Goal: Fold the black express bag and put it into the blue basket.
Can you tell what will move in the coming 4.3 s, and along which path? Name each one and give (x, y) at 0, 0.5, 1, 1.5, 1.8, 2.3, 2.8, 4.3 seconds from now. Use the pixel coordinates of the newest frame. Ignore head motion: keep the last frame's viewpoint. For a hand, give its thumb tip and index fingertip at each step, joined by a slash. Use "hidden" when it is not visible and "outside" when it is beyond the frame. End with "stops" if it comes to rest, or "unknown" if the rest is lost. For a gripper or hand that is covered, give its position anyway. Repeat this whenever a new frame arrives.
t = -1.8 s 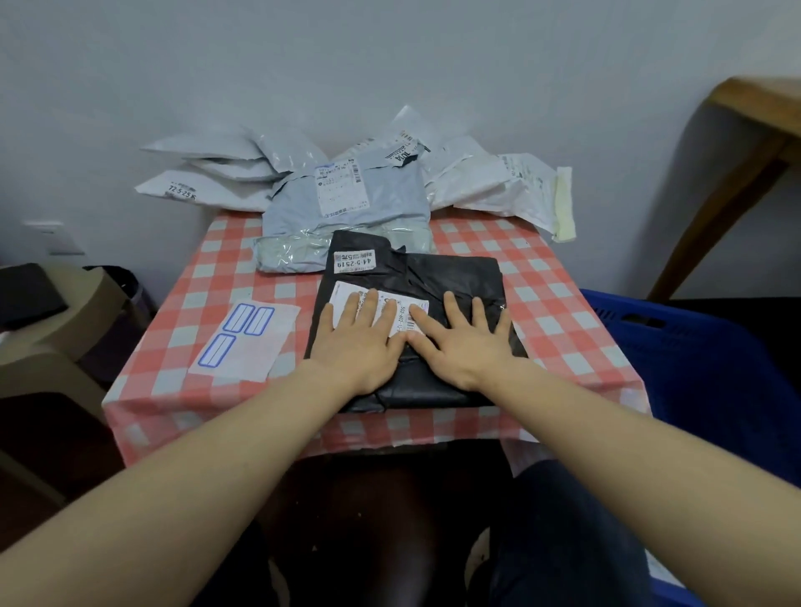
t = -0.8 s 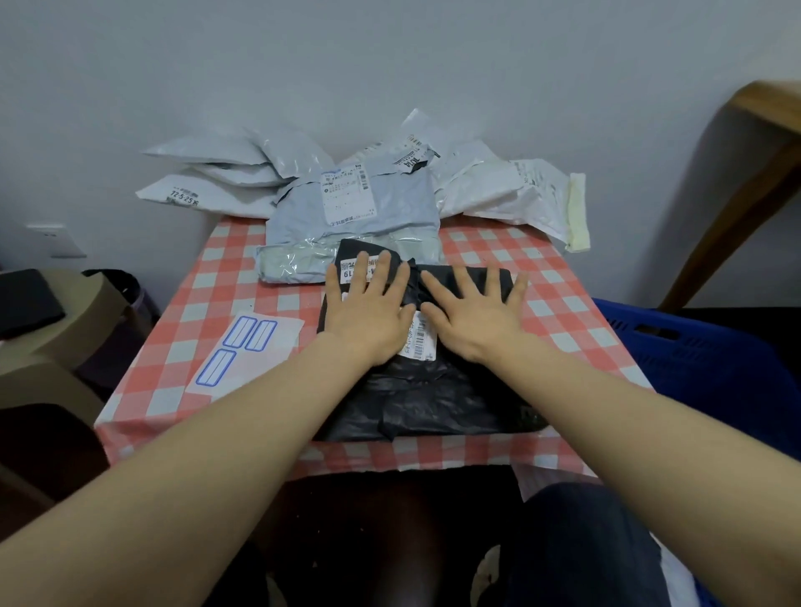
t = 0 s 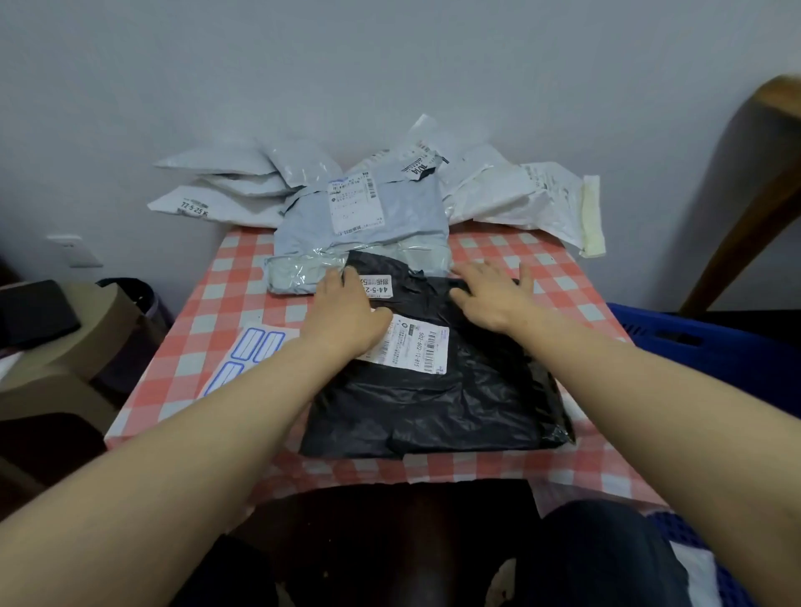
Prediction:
black express bag: (432, 363) (434, 356) (417, 354) (411, 353) (415, 354) (415, 357) (419, 362) (417, 365)
left hand: (380, 310)/(354, 266) (358, 274)/(357, 219) (412, 326)/(396, 291) (409, 331)/(395, 299) (419, 361)/(407, 321) (410, 376)/(402, 333) (391, 332)/(375, 297) (399, 354)/(369, 312)
right hand: (449, 284)/(450, 267) (494, 315)/(506, 304) (418, 326)/(423, 288) (416, 327)/(419, 299) (422, 351)/(414, 321) (429, 374)/(423, 335) (445, 309)/(442, 295) (435, 349)/(442, 306)

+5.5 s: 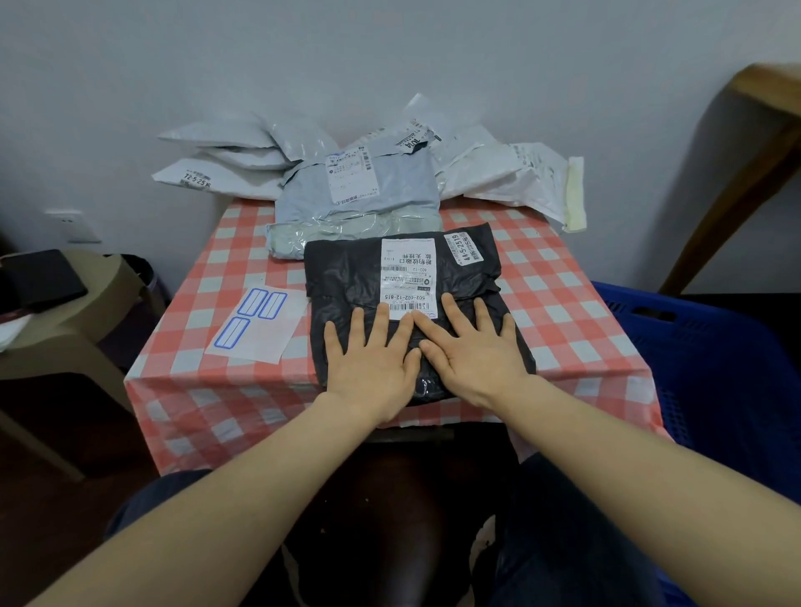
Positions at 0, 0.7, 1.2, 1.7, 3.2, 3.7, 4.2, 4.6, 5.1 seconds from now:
black express bag: (413, 314) (412, 316) (408, 324) (408, 328) (558, 261) outside (753, 418) (702, 439) (652, 410)
left hand: (416, 344)/(408, 306) (414, 329)/(402, 298) (399, 307)/(382, 269) (402, 287)/(388, 254) (487, 237)/(436, 208) (753, 305)/(685, 262) (778, 355)/(729, 321) (730, 374)/(698, 345) (665, 363)/(654, 341)
right hand: (423, 340)/(415, 305) (425, 323)/(420, 296) (427, 303)/(426, 272) (412, 273)/(414, 249) (616, 231)/(622, 223) unknown

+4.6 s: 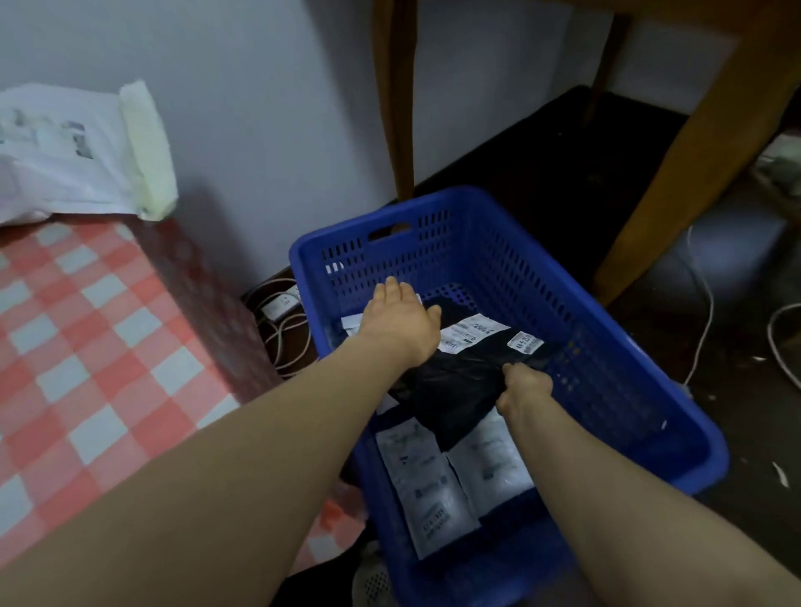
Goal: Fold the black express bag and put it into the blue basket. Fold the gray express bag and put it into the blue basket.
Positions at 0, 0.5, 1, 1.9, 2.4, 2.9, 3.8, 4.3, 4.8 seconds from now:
black express bag: (463, 367) (429, 340) (408, 342) (374, 367) hidden hidden hidden hidden hidden
gray express bag: outside outside outside outside outside outside outside outside (41, 424)
left hand: (435, 304)/(401, 279) (401, 300)/(385, 276) (385, 308)/(379, 303) (291, 211)/(279, 201) outside outside outside outside outside
right hand: (509, 377)/(510, 369) (456, 356)/(465, 358) (424, 357)/(426, 367) (371, 227)/(365, 229) outside outside outside outside outside

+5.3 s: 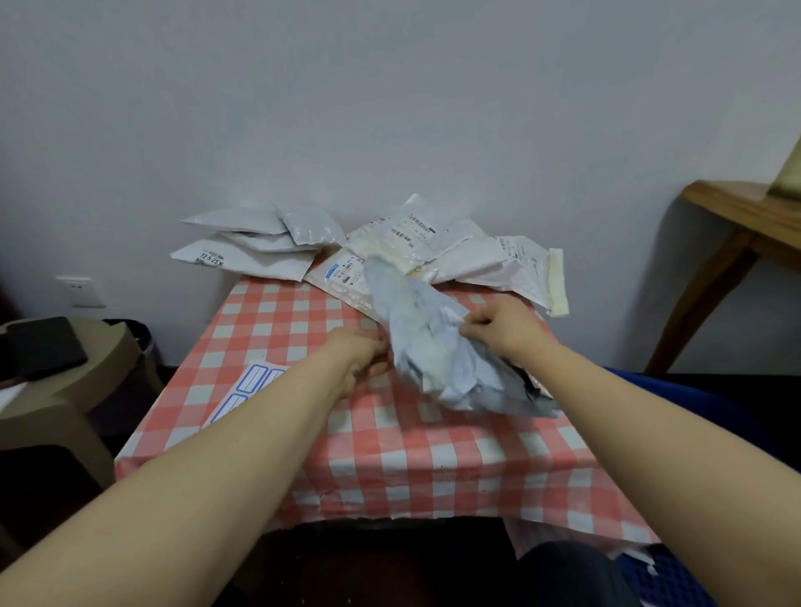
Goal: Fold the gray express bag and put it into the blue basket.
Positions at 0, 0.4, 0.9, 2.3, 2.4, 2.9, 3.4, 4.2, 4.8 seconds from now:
gray express bag: (441, 347) (451, 321) (454, 314) (440, 358) (437, 363) (431, 377) (422, 364) (410, 353) (406, 344)
left hand: (391, 348)/(395, 344) (430, 325)/(433, 323) (437, 309)/(440, 318) (355, 306)/(368, 320) (363, 290)/(380, 316) (385, 326)/(401, 322) (377, 294)/(359, 281) (423, 379)/(410, 343) (393, 328)/(394, 303)
right hand: (462, 330)/(467, 341) (463, 310)/(461, 308) (462, 313)/(456, 322) (491, 327)/(477, 312) (472, 324)/(463, 324) (414, 344)/(425, 339) (426, 299)/(443, 305) (471, 363)/(468, 360) (453, 350)/(443, 339)

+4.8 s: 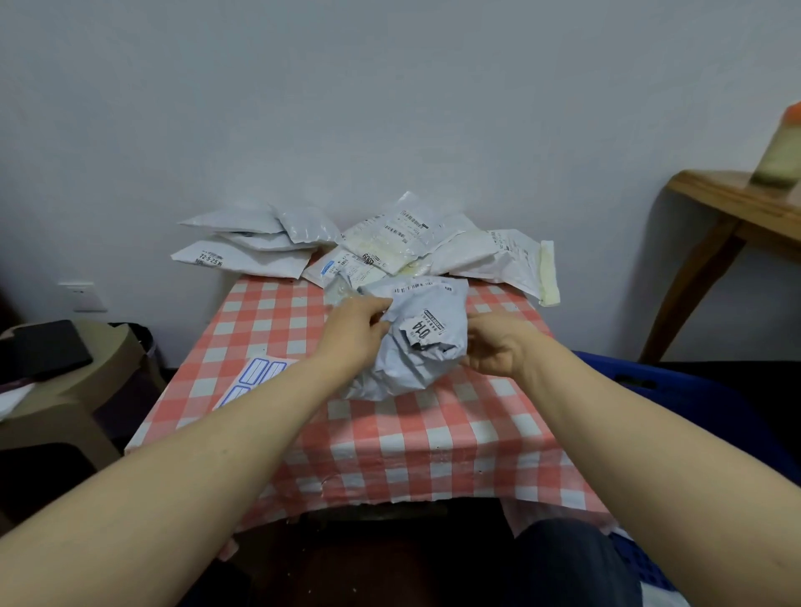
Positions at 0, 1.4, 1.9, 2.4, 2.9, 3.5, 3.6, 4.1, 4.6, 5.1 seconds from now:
gray express bag: (403, 338) (423, 340) (414, 350) (425, 368) (422, 376) (418, 378) stops
left hand: (387, 317)/(388, 294) (458, 310)/(412, 325) (431, 316)/(411, 319) (413, 365)/(396, 336) (416, 334)/(393, 305) (411, 353)/(396, 323) (412, 354)/(394, 324) (414, 348)/(389, 314) (412, 353)/(388, 326) (412, 356)/(387, 328)
right hand: (446, 338)/(436, 327) (473, 316)/(458, 313) (487, 351)/(487, 335) (443, 341)/(442, 316) (418, 342)/(414, 314) (419, 359)/(414, 332) (419, 360)/(415, 333) (415, 342)/(415, 318) (412, 347)/(414, 325) (412, 347)/(412, 326)

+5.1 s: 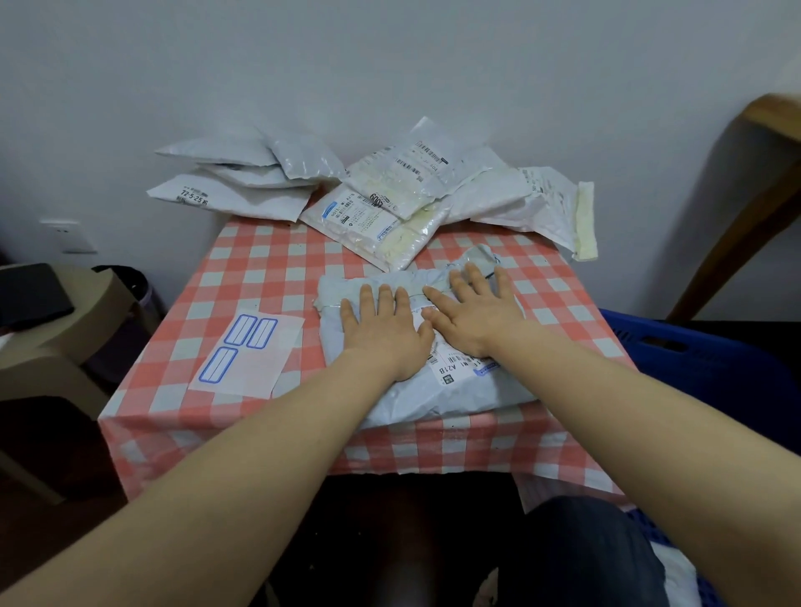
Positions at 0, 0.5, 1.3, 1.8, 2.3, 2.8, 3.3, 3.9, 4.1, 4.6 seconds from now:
gray express bag: (428, 342) (438, 370) (440, 334) (433, 331) (432, 335) (433, 336) (433, 335) (433, 333) (426, 336) (423, 335)
left hand: (426, 318)/(398, 284) (422, 323)/(407, 283) (433, 335)/(406, 284) (430, 335)/(414, 300) (428, 340)/(415, 302) (428, 339)/(414, 306) (428, 339)/(415, 308) (421, 298)/(405, 253) (421, 309)/(394, 274) (417, 312)/(396, 288)
right hand: (426, 308)/(427, 282) (444, 332)/(460, 291) (481, 293)/(495, 251) (441, 335)/(442, 303) (441, 338)/(442, 304) (440, 339)/(441, 308) (439, 338)/(439, 312) (439, 288)/(438, 258) (429, 306)/(433, 279) (426, 308)/(429, 289)

